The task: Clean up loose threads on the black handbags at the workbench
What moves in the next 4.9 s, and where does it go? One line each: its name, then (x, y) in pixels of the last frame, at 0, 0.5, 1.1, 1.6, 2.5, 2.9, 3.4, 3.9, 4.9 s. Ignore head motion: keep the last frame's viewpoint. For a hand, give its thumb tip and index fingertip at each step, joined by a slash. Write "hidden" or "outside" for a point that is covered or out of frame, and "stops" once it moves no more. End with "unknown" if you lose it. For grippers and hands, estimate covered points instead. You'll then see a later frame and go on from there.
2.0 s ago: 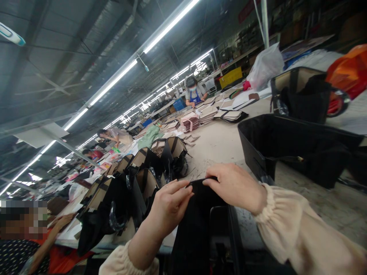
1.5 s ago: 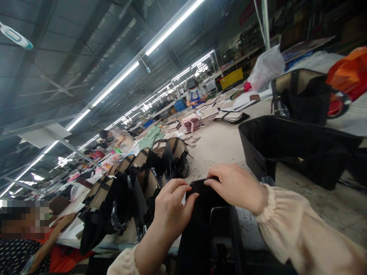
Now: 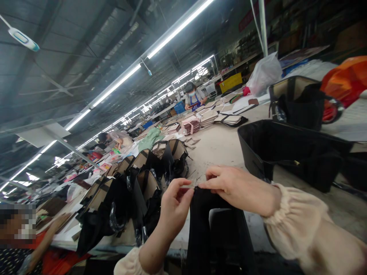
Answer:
left hand: (192, 190)/(192, 185) (196, 189)/(199, 188) (198, 191)/(201, 188) (199, 192)/(203, 193) (201, 195)/(203, 192) (204, 196)/(205, 193) (201, 188)/(202, 195) (201, 190)/(204, 192) (201, 189)/(203, 192)
right hand: (214, 186)/(203, 191) (216, 186)/(202, 192) (208, 185)/(204, 190) (204, 185)/(207, 191) (204, 186)/(207, 191) (207, 184)/(208, 190) (210, 185)/(211, 192) stops

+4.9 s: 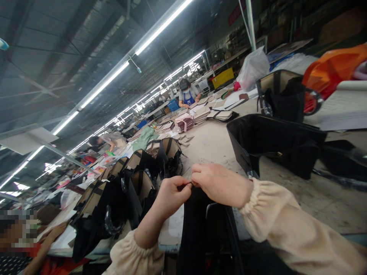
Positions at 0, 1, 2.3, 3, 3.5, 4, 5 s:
left hand: (191, 186)/(194, 189) (190, 187)/(191, 190) (189, 191)/(193, 196) (190, 188)/(188, 198) (188, 187)/(185, 195) (188, 185)/(187, 186) (184, 179)/(180, 186)
right hand: (201, 182)/(200, 187) (202, 182)/(200, 188) (202, 182)/(200, 187) (199, 181)/(196, 183) (199, 181)/(200, 184) (197, 179)/(200, 180) (200, 180)/(195, 167)

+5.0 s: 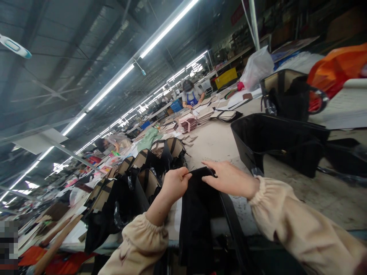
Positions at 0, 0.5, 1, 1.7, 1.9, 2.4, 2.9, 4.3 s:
left hand: (190, 175)/(186, 182) (192, 179)/(190, 178) (199, 172)/(196, 176) (195, 178)/(191, 181) (197, 179)/(191, 181) (184, 174)/(183, 190) (190, 185)/(183, 194) (190, 177)/(183, 187)
right hand: (206, 176)/(201, 164) (210, 175)/(207, 165) (214, 173)/(208, 166) (215, 172)/(208, 169) (215, 172)/(207, 169) (216, 171)/(210, 172) (214, 171)/(213, 178) (213, 174)/(213, 179)

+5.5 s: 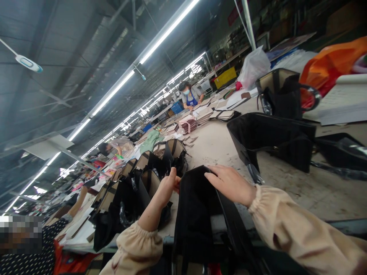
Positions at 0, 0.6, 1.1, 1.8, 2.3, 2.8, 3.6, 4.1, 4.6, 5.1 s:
black handbag: (202, 215) (202, 215) (200, 217) (202, 216) (201, 217) (206, 217) (212, 240) outside outside outside
left hand: (174, 167)/(183, 187) (185, 186)/(179, 195) (186, 184)/(178, 193) (185, 191)/(186, 200) (188, 191)/(185, 198) (188, 190)/(184, 199) (185, 195)/(188, 205) (184, 232)/(180, 232) outside/(213, 269) outside
right hand: (207, 173)/(206, 175) (209, 171)/(208, 177) (209, 171)/(210, 177) (212, 170)/(210, 175) (211, 171)/(208, 172) (211, 169)/(207, 172) (228, 227)/(210, 192) outside/(255, 251) unknown

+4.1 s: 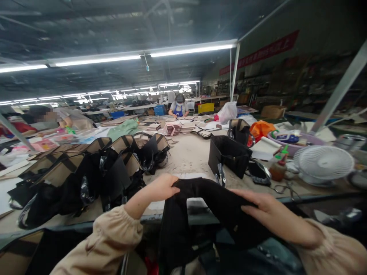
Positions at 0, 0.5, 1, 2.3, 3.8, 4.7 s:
black handbag: (209, 214) (240, 248) (258, 253) (273, 266) (261, 255) (262, 249)
left hand: (180, 190)/(175, 191) (198, 212)/(198, 209) (214, 214)/(218, 213) (240, 241)/(245, 246) (222, 226)/(233, 227) (224, 226)/(231, 228)
right hand: (243, 208)/(227, 191) (289, 232)/(258, 208) (313, 245)/(278, 217) (260, 230)/(249, 225) (261, 216)/(248, 210) (261, 204)/(255, 204)

